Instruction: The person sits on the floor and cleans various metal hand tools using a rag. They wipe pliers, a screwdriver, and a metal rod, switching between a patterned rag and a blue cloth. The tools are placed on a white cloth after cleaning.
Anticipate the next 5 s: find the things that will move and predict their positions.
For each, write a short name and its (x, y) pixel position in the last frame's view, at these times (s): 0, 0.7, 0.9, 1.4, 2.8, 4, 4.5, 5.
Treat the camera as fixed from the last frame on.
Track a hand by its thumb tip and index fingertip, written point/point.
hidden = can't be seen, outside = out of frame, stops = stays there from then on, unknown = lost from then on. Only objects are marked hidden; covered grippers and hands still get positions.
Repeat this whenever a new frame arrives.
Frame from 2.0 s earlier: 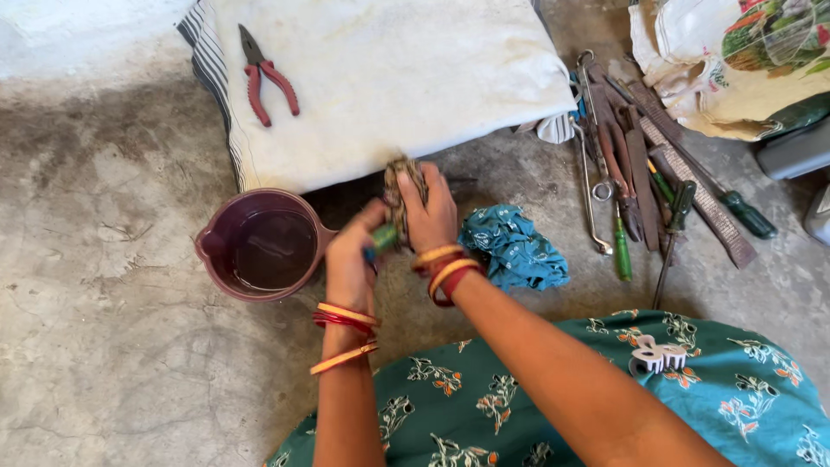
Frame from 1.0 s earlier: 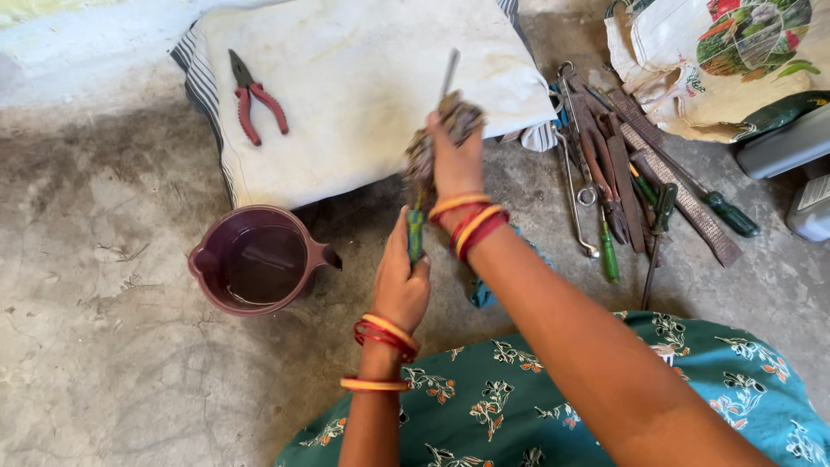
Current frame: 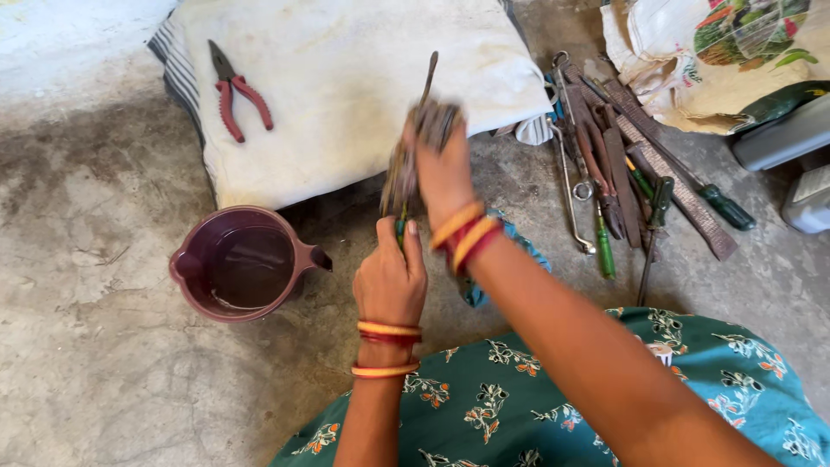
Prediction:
long green-handled screwdriver: (411, 162) (424, 175) (433, 175) (417, 159) (433, 173) (432, 186) (444, 169) (410, 155)
brown patterned rag: (420, 145) (448, 108) (458, 103) (426, 159) (447, 148) (437, 164) (459, 133) (419, 180)
left hand: (411, 230)/(397, 229) (413, 244)/(401, 223) (421, 232)/(435, 233) (419, 233)/(401, 221) (413, 223)/(428, 234) (410, 217)/(436, 240) (431, 212)/(419, 230) (387, 214)/(410, 243)
right hand: (409, 127)/(427, 110) (435, 95)/(451, 83) (461, 76)/(466, 67) (410, 153)/(425, 135) (440, 131)/(448, 122) (439, 138)/(442, 141) (443, 127)/(461, 110) (411, 180)/(418, 160)

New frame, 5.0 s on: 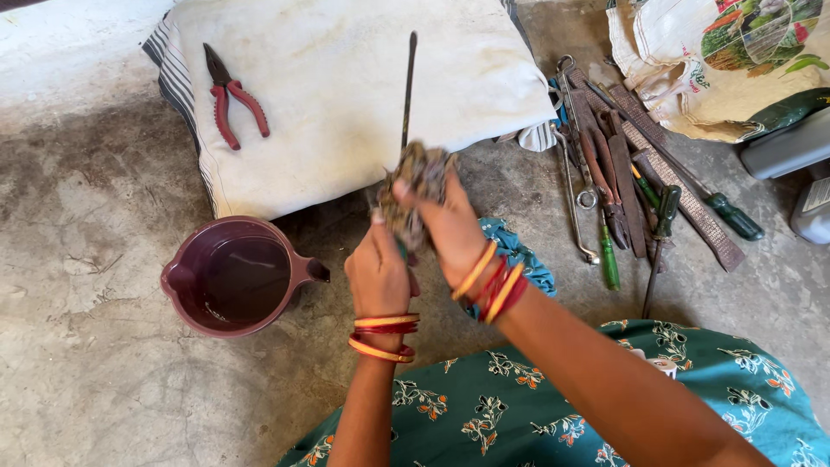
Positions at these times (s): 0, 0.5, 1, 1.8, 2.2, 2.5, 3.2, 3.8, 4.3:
long green-handled screwdriver: (403, 162) (382, 194) (368, 155) (351, 129) (379, 130) (412, 127) (381, 136) (340, 129) (358, 137)
brown patterned rag: (412, 188) (416, 215) (465, 242) (460, 238) (457, 212) (480, 246) (452, 204) (490, 191) (477, 212)
left hand: (379, 224)/(403, 253) (368, 179)/(396, 167) (348, 137)/(380, 143) (323, 110)/(358, 123) (358, 114)/(398, 121) (383, 113)/(424, 121) (353, 107)/(392, 123) (363, 127)/(400, 147) (367, 120)/(404, 146)
right hand: (404, 189)/(411, 167) (406, 237)/(407, 188) (469, 248)/(456, 192) (461, 257)/(454, 207) (455, 221)/(456, 184) (453, 202)/(437, 216) (436, 207)/(451, 166) (479, 179)/(479, 172) (471, 177)/(464, 171)

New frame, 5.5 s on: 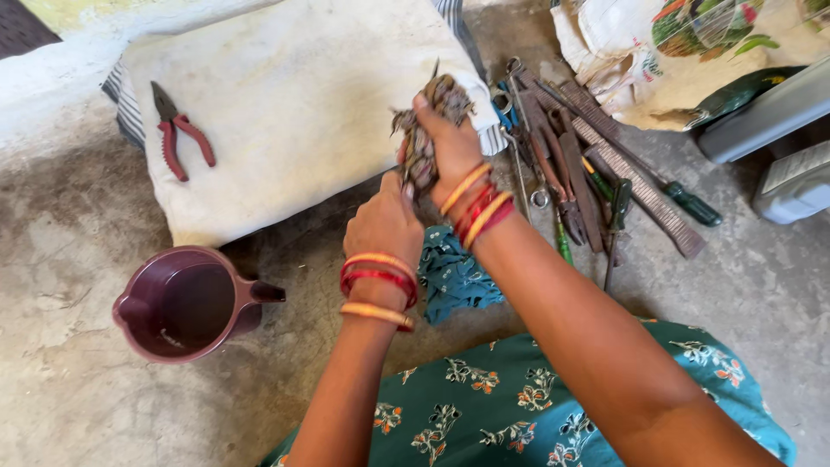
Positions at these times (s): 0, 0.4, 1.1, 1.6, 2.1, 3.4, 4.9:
long green-handled screwdriver: (405, 175) (410, 188) (410, 191) (391, 168) (374, 157) (292, 126) (425, 186)
brown patterned rag: (431, 126) (464, 101) (437, 114) (406, 157) (443, 121) (410, 211) (475, 94)
left hand: (406, 191)/(398, 197) (404, 203)/(396, 212) (410, 216)/(396, 214) (387, 202)/(377, 193) (368, 179)/(383, 174) (281, 124)/(308, 135) (422, 229)/(400, 230)
right hand: (421, 100)/(425, 110) (474, 64)/(464, 76) (432, 84)/(435, 91) (391, 139)/(397, 134) (441, 84)/(435, 92) (390, 191)/(395, 195) (467, 66)/(483, 72)

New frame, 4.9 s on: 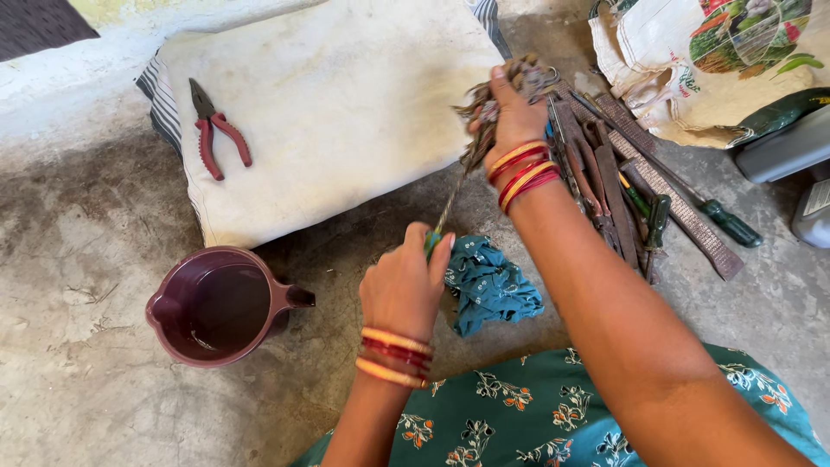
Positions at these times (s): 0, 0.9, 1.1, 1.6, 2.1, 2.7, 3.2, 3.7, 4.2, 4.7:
long green-handled screwdriver: (454, 195) (435, 193) (429, 199) (424, 208) (427, 211) (431, 218) (425, 218) (428, 205) (437, 205) (443, 215)
brown patterned rag: (503, 101) (435, 168) (418, 193) (402, 217) (429, 161) (441, 154) (431, 153) (416, 193) (417, 223) (456, 160)
left hand: (449, 238)/(425, 238) (426, 260)/(417, 228) (420, 261)/(411, 228) (413, 278)/(405, 254) (416, 277)/(407, 249) (416, 281)/(409, 254) (417, 277)/(407, 250) (415, 274)/(407, 248) (419, 272)/(413, 251) (423, 277)/(419, 246)
right hand: (497, 73)/(511, 79) (431, 192)/(439, 148) (418, 210)/(427, 170) (385, 229)/(391, 190) (417, 165)/(428, 137) (427, 156)/(441, 130) (418, 146)/(433, 123) (407, 195)/(420, 165) (410, 228)/(417, 199) (443, 162)/(457, 140)

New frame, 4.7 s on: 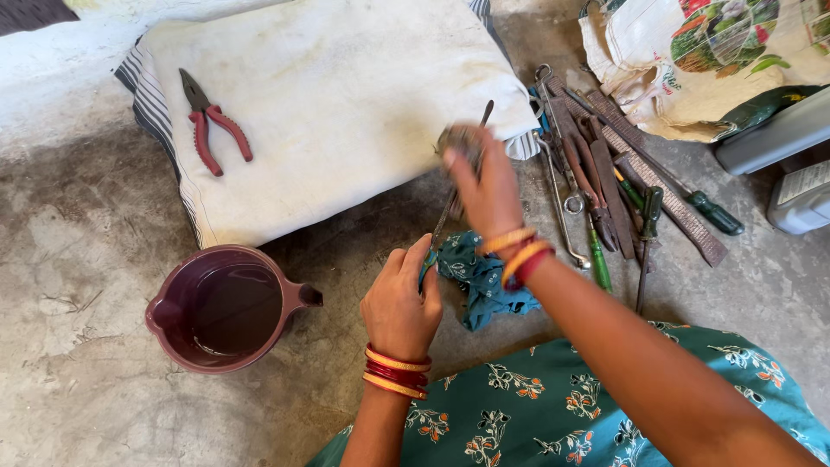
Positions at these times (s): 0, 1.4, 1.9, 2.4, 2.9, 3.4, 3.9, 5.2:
long green-handled screwdriver: (449, 208) (442, 208) (442, 192) (450, 201) (438, 187) (428, 186) (433, 181) (416, 181)
brown patterned rag: (460, 153) (427, 211) (441, 166) (473, 130) (433, 185) (413, 205) (435, 170) (403, 192)
left hand: (430, 271)/(426, 240) (428, 265)/(421, 237) (434, 258)/(422, 233) (435, 264)/(427, 236) (430, 250)/(417, 242) (422, 254)/(406, 243) (421, 238)/(430, 232) (408, 250)/(395, 234)
right hand: (448, 155)/(460, 133) (420, 213)/(429, 181) (430, 170)/(438, 150) (463, 115)/(475, 95) (427, 187)/(433, 162) (403, 212)/(410, 184) (422, 163)/(426, 145) (388, 196)/(397, 168)

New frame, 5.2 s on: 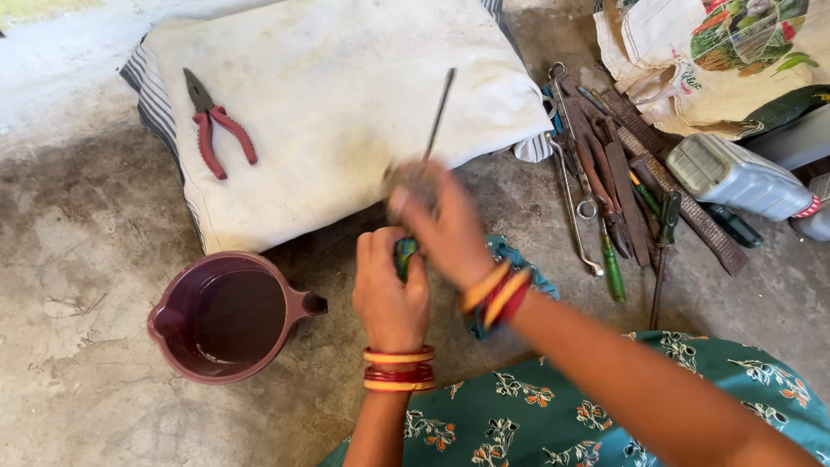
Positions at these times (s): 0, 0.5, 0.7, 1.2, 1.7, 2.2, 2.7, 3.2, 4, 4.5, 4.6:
long green-handled screwdriver: (423, 182) (429, 183) (420, 183) (408, 171) (404, 175) (414, 189) (358, 198) (421, 202) (422, 185) (407, 174) (408, 176)
brown patterned rag: (410, 192) (455, 108) (404, 206) (408, 142) (412, 119) (430, 127) (485, 142) (427, 155) (428, 200) (443, 245) (451, 243)
left hand: (414, 252)/(401, 236) (421, 251)/(408, 237) (409, 255)/(397, 242) (410, 243)/(395, 234) (406, 245)/(391, 236) (410, 260)/(395, 245) (355, 270)/(353, 250) (402, 256)/(411, 220) (368, 219)/(399, 226) (384, 222)/(398, 222) (419, 228)/(414, 223)
right hand: (394, 196)/(404, 168) (441, 98)/(450, 83) (392, 204)/(400, 174) (393, 148)/(396, 130) (394, 108)/(403, 92) (413, 114)/(423, 96) (509, 98)/(492, 102) (428, 122)/(422, 106) (416, 208)/(425, 164) (420, 249)/(425, 225) (429, 245)/(414, 241)

